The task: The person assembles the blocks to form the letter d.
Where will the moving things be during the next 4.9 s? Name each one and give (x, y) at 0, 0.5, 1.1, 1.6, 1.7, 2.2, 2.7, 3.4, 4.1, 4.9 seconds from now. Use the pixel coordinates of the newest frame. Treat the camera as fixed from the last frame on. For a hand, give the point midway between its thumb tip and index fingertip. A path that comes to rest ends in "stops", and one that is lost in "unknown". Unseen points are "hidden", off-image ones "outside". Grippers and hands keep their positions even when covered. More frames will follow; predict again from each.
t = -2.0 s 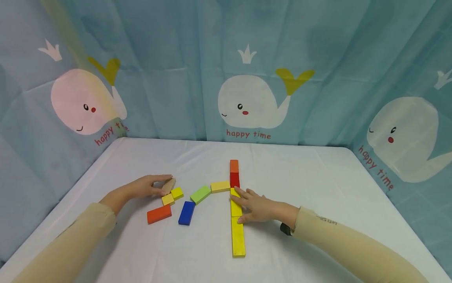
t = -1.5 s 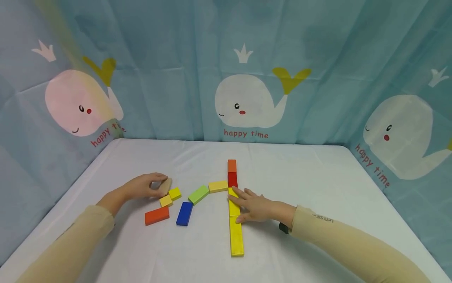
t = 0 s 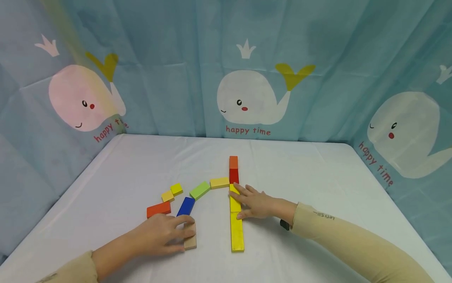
natural wood rectangular block: (190, 236) (197, 230) (196, 228) (193, 229) (192, 230) (188, 233) (183, 231) stops
red-orange rectangular block: (158, 209) (158, 209) (158, 209) (158, 209) (158, 209) (158, 209) (159, 210) (174, 215) (208, 247) (207, 248)
left hand: (186, 244) (188, 236) (183, 234) (182, 235) (181, 235) (176, 236) (152, 219) (161, 223) (200, 255) (197, 258)

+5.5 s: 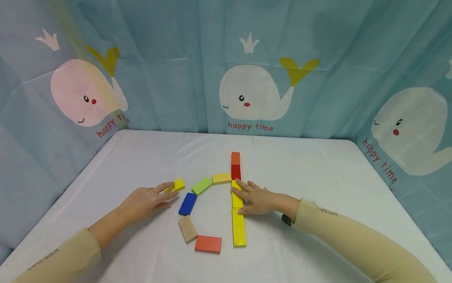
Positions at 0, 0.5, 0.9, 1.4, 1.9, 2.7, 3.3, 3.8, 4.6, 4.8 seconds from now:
pale orange square block: (169, 191) (170, 192) (175, 195) (192, 213) (212, 228) (229, 243) (230, 245) (231, 246) stops
left hand: (168, 202) (165, 200) (170, 206) (188, 223) (211, 239) (227, 250) (229, 251) (229, 252) (225, 258) (224, 256)

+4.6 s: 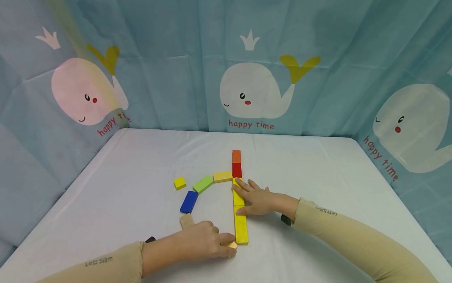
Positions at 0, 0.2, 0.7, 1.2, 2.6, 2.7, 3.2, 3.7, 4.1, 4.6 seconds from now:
small yellow square block: (179, 182) (179, 182) (179, 182) (179, 182) (179, 182) (179, 182) (179, 182) (179, 182) (179, 182) (195, 168)
left hand: (226, 256) (226, 253) (217, 249) (200, 247) (187, 211) (186, 212) stops

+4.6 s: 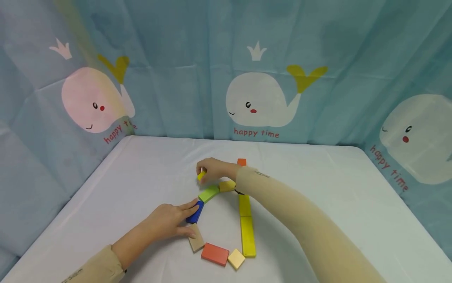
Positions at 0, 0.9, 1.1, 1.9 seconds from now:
small yellow square block: (201, 175) (259, 215) (263, 229) (262, 265)
right hand: (194, 181) (252, 217) (257, 231) (258, 265)

